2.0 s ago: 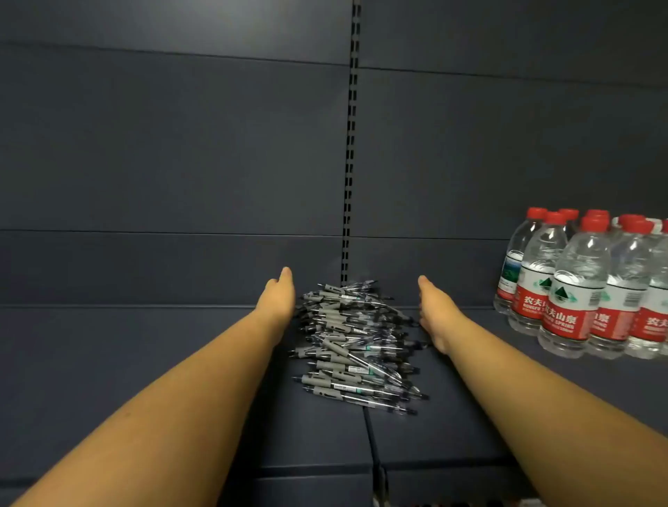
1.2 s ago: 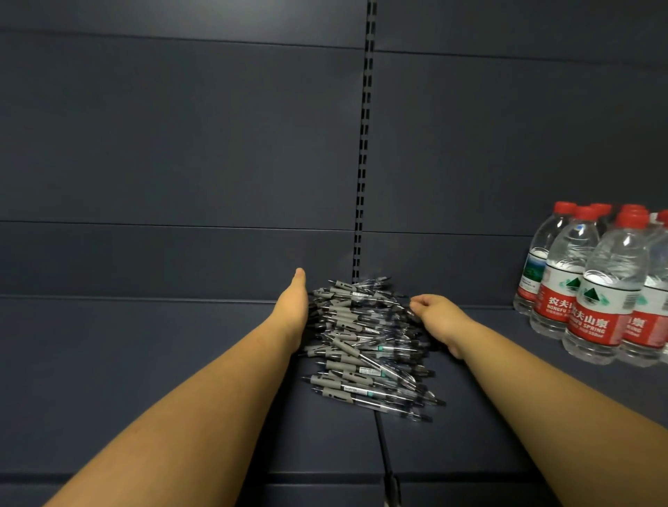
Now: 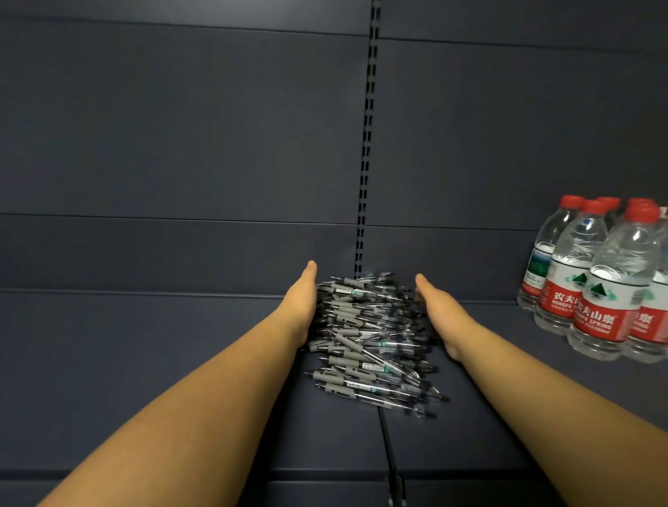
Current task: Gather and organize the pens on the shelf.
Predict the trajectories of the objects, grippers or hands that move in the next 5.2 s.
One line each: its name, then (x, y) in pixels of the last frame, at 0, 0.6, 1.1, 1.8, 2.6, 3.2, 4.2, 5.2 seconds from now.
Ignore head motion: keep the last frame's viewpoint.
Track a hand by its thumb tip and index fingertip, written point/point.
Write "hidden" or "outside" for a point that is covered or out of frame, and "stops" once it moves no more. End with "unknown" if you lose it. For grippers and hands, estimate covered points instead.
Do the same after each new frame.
pile of grey and clear pens: (373, 343) (370, 343) (369, 343) (372, 351) (369, 345) (368, 348) (370, 357) (370, 358)
left hand: (315, 260)/(312, 281) (301, 263)/(296, 280) (316, 265)/(325, 285) (386, 366)/(356, 308) (360, 353)/(338, 324) (313, 310)/(305, 304) (333, 264)/(321, 273) (326, 274)/(338, 279)
right hand: (418, 276)/(418, 287) (422, 278)/(424, 285) (406, 275)/(403, 289) (386, 486)/(392, 361) (398, 347)/(390, 330) (447, 302)/(451, 310) (399, 269)/(403, 280) (387, 270)/(403, 259)

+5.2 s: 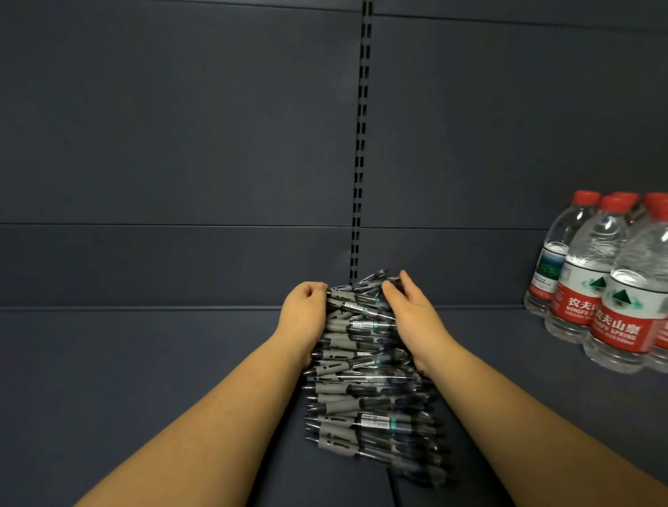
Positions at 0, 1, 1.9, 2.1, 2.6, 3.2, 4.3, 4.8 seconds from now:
pile of grey and clear pens: (369, 376) (368, 381) (368, 380) (368, 380) (370, 379) (367, 378) (373, 394) (374, 362)
left hand: (319, 283)/(333, 288) (328, 291)/(345, 289) (332, 289)/(340, 284) (333, 289)/(339, 292) (335, 291)/(342, 287) (303, 287)/(301, 296) (354, 387)/(336, 316) (370, 457)/(381, 402)
right hand: (387, 278)/(404, 264) (376, 274)/(384, 310) (380, 283)/(373, 287) (381, 284)/(373, 294) (384, 277)/(386, 275) (420, 282)/(412, 299) (416, 378)/(413, 336) (490, 441)/(474, 409)

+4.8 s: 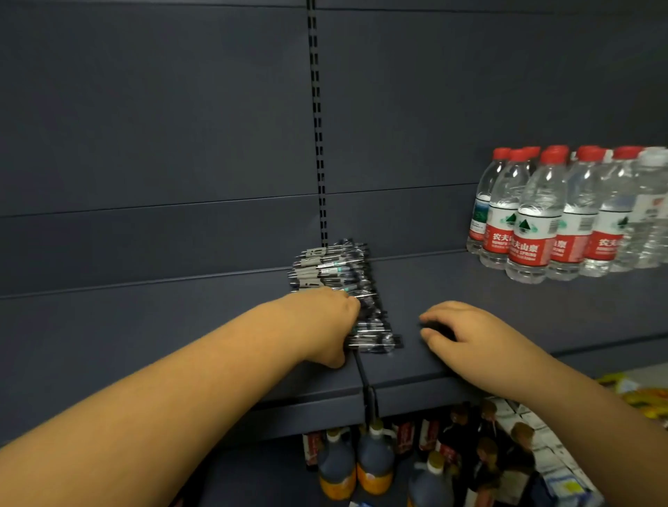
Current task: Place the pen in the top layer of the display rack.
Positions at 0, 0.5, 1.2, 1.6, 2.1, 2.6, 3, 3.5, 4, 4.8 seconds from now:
handful of grey and clear pens: (365, 339) (359, 331) (271, 279) (88, 315) outside hidden hidden hidden hidden outside
left hand: (341, 350)/(348, 315) (341, 346)/(342, 331) (274, 293)/(276, 286) (113, 327)/(106, 327) outside unknown
right hand: (423, 326)/(415, 313) (446, 326)/(436, 314) (401, 310)/(393, 293) (278, 308)/(275, 290) outside outside outside outside unknown

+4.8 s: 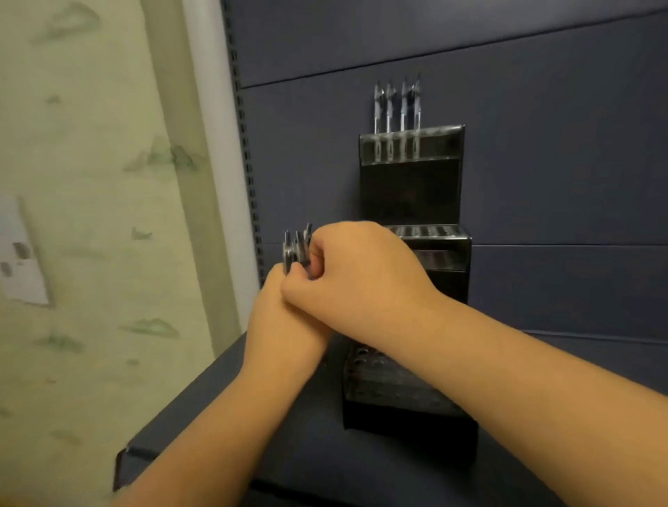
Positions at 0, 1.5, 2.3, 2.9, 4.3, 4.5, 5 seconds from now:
handful of grey and clear pens: (296, 259) (330, 268) (330, 276) (327, 272) (315, 255) (316, 256) (315, 261)
grey and clear gel pen: hidden (473, 33) (433, 88) (429, 112) (423, 116) stops
grey and clear gel pen: hidden hidden hidden hidden (404, 115) (460, 37) (461, 76)
left hand: (329, 289)/(322, 289) (346, 262)/(344, 282) (349, 278)/(343, 268) (351, 278)/(349, 280) (333, 250)/(326, 263) (332, 253)/(330, 263) (333, 259)/(333, 268)
right hand: (294, 266)/(321, 279) (473, 17)/(475, 25) (426, 79)/(437, 74) (419, 113)/(432, 118) (409, 72)/(408, 94) outside/(465, 18) (455, 44)/(465, 61)

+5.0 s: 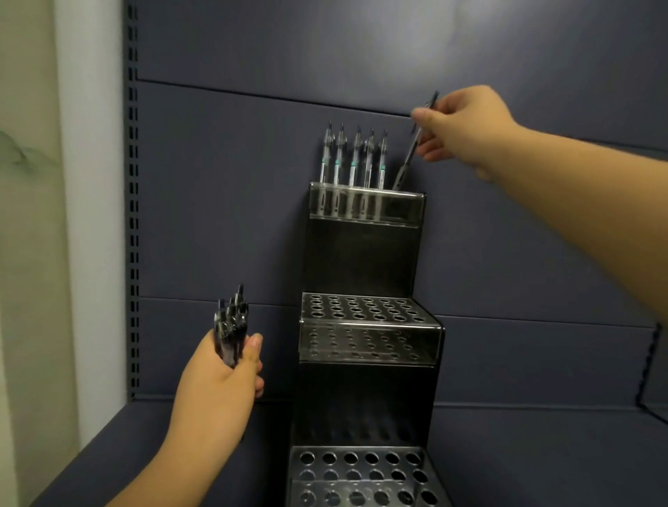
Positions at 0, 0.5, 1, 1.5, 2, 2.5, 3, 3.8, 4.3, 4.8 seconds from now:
handful of grey and clear pens: (232, 339) (239, 345) (229, 341) (231, 332) (224, 318) (230, 335) (240, 342) (233, 340) (233, 332) (229, 328)
grey and clear gel pen: (414, 143) (393, 174) (395, 176) (386, 178) stops
grey and clear gel pen: hidden hidden hidden hidden hidden (337, 88) (339, 122) (324, 162) (317, 164) (317, 164)
left hand: (258, 336)/(257, 349) (263, 343)/(261, 354) (258, 334)/(255, 345) (254, 331)/(249, 352) (249, 341)/(245, 339) (255, 334)/(248, 358) (260, 340)/(258, 357) (254, 338)/(250, 357) (253, 330)/(250, 347) (251, 333)/(251, 333)
right hand: (414, 111)/(421, 130) (387, 156)/(398, 161) (392, 163)/(406, 181) (224, 321)/(266, 330) (209, 324)/(254, 341) (358, 38)/(353, 71) (337, 93)/(348, 116) (312, 139)/(337, 156) (225, 310)/(276, 314) (218, 306)/(251, 324)

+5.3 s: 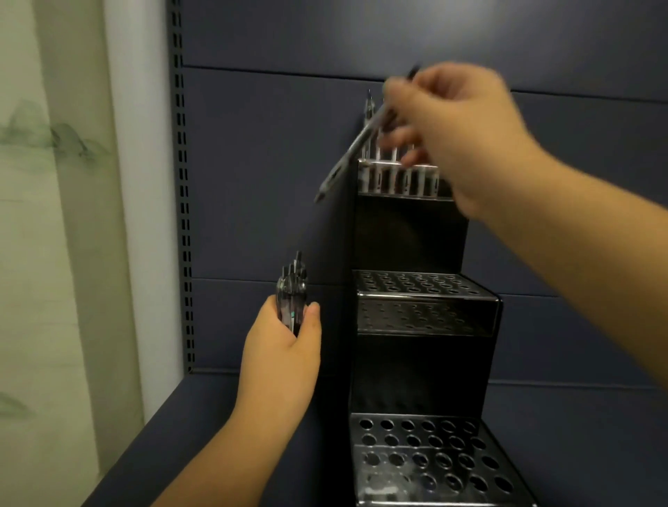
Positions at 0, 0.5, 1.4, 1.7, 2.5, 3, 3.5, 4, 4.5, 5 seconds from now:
handful of grey and clear pens: (292, 302) (291, 307) (294, 309) (295, 308) (281, 283) (279, 295) (295, 302) (299, 305) (301, 307) (302, 297)
grey and clear gel pen: (367, 133) (401, 91) (380, 142) stops
grey and clear gel pen: hidden hidden hidden hidden hidden (406, 113) (445, 92) (402, 130) (397, 143) (395, 142)
left hand: (312, 303)/(312, 318) (310, 303)/(311, 320) (314, 304)/(315, 314) (313, 304)/(312, 322) (302, 314)/(299, 310) (300, 302)/(300, 312) (314, 303)/(316, 304) (316, 309)/(317, 322) (317, 313)/(323, 314) (318, 303)/(327, 327)
right hand: (395, 86)/(396, 102) (402, 47)/(410, 64) (373, 114)/(388, 123) (378, 105)/(403, 119) (268, 281)/(308, 305) (432, 75)/(420, 105) (463, 57)/(451, 82) (399, 106)/(410, 123) (396, 136)/(407, 146) (340, 239)/(347, 243)

